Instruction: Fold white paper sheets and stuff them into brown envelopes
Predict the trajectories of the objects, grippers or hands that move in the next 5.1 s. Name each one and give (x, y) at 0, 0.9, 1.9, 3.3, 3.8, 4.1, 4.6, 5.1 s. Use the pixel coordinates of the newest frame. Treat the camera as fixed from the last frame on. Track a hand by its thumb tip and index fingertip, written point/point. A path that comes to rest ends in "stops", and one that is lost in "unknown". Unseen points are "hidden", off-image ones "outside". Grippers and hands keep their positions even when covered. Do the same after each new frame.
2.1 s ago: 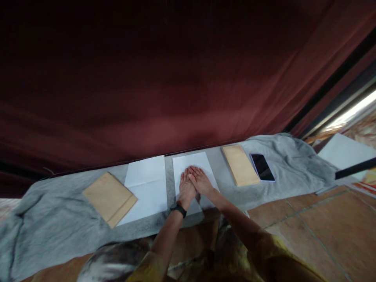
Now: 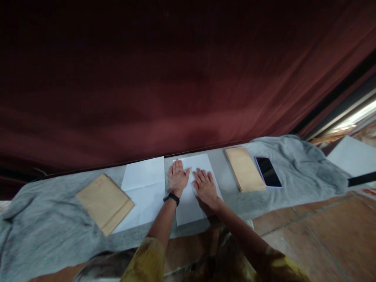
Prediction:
left hand: (188, 169)/(179, 162) (203, 181)/(199, 171) (197, 200)/(194, 187) (190, 209)/(181, 196) (184, 223)/(186, 208) (178, 223)/(189, 208) (179, 228)/(186, 224) (181, 206)/(176, 194)
right hand: (195, 182)/(194, 173) (204, 182)/(202, 172) (201, 182)/(202, 171) (216, 200)/(216, 187) (221, 202)/(221, 190) (223, 204)/(220, 192) (230, 203)/(228, 188) (220, 194)/(217, 193)

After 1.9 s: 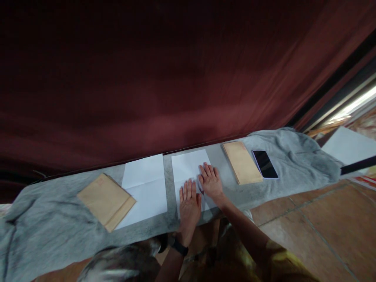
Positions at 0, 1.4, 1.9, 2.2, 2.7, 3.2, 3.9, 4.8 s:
left hand: (196, 195)/(193, 182) (189, 204)/(180, 191) (185, 217)/(185, 203) (179, 217)/(189, 203) (179, 221)/(186, 217) (180, 201)/(175, 189) (178, 194)/(172, 181) (191, 191)/(187, 179)
right hand: (200, 177)/(200, 167) (215, 194)/(214, 181) (220, 195)/(219, 183) (221, 197)/(218, 186) (228, 195)/(226, 182) (218, 187)/(215, 187) (216, 180)/(214, 174) (198, 187)/(196, 176)

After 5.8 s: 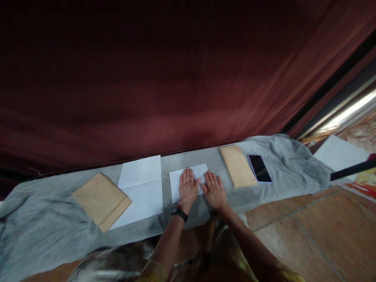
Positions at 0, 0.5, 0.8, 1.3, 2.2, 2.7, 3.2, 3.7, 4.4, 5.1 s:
left hand: (197, 180)/(191, 171) (183, 182)/(175, 173) (181, 183)/(177, 174) (183, 182)/(176, 174) (183, 182)/(177, 174) (182, 184)/(175, 175) (191, 194)/(188, 182) (192, 196)/(187, 184) (184, 197)/(178, 186) (185, 197)/(178, 186)
right hand: (204, 185)/(205, 174) (202, 182)/(204, 173) (184, 181)/(185, 172) (193, 177)/(194, 168) (204, 185)/(204, 174) (204, 192)/(205, 181) (205, 192)/(206, 180) (205, 192)/(206, 180) (189, 187)/(188, 177) (189, 176)/(189, 168)

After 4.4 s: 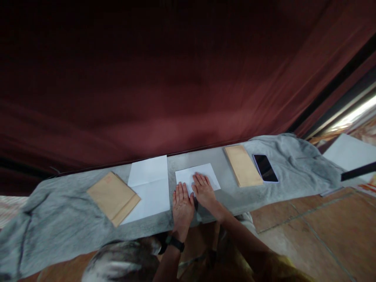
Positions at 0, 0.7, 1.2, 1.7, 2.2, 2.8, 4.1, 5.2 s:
white paper sheet: (196, 180) (196, 180) (196, 180) (196, 180) (196, 180) (196, 180) (197, 173) (199, 190)
left hand: (190, 195)/(184, 184) (191, 195)/(184, 184) (192, 195)/(185, 184) (198, 188)/(191, 178) (199, 176)/(191, 168) (192, 191)/(182, 181) (189, 197)/(180, 185) (215, 190)/(218, 180)
right hand: (195, 186)/(194, 176) (195, 175)/(194, 167) (204, 175)/(203, 167) (205, 176)/(205, 167) (205, 176)/(205, 167) (205, 176)/(206, 167) (216, 173)/(214, 174) (216, 213)/(208, 205)

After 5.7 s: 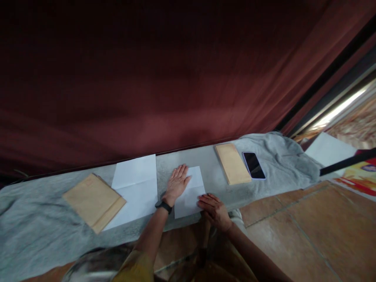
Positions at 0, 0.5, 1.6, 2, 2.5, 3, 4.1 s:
left hand: (189, 178)/(189, 168) (180, 198)/(179, 186) (182, 215)/(186, 200) (184, 215)/(185, 200) (188, 212)/(187, 199) (201, 204)/(194, 188) (204, 220)/(208, 207)
right hand: (205, 212)/(197, 205) (206, 211)/(197, 204) (188, 192)/(184, 183) (189, 184)/(186, 175) (190, 183)/(188, 173) (192, 182)/(189, 173) (189, 185)/(185, 177)

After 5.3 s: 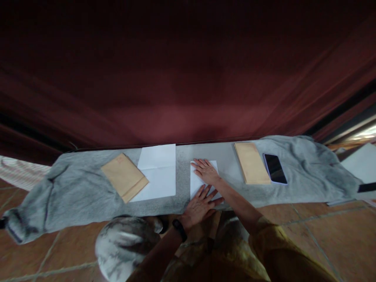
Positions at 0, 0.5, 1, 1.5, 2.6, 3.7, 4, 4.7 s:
left hand: (215, 211)/(223, 201) (215, 211)/(224, 201) (215, 211)/(224, 201) (216, 211)/(223, 202) (202, 207)/(205, 196) (197, 204)/(204, 196) (195, 201)/(200, 191) (194, 181)/(194, 181)
right hand: (196, 172)/(191, 165) (197, 170)/(194, 163) (206, 169)/(203, 161) (215, 181)/(211, 173) (220, 203)/(215, 191) (221, 201)/(216, 194) (223, 195)/(217, 192) (220, 179)/(218, 173)

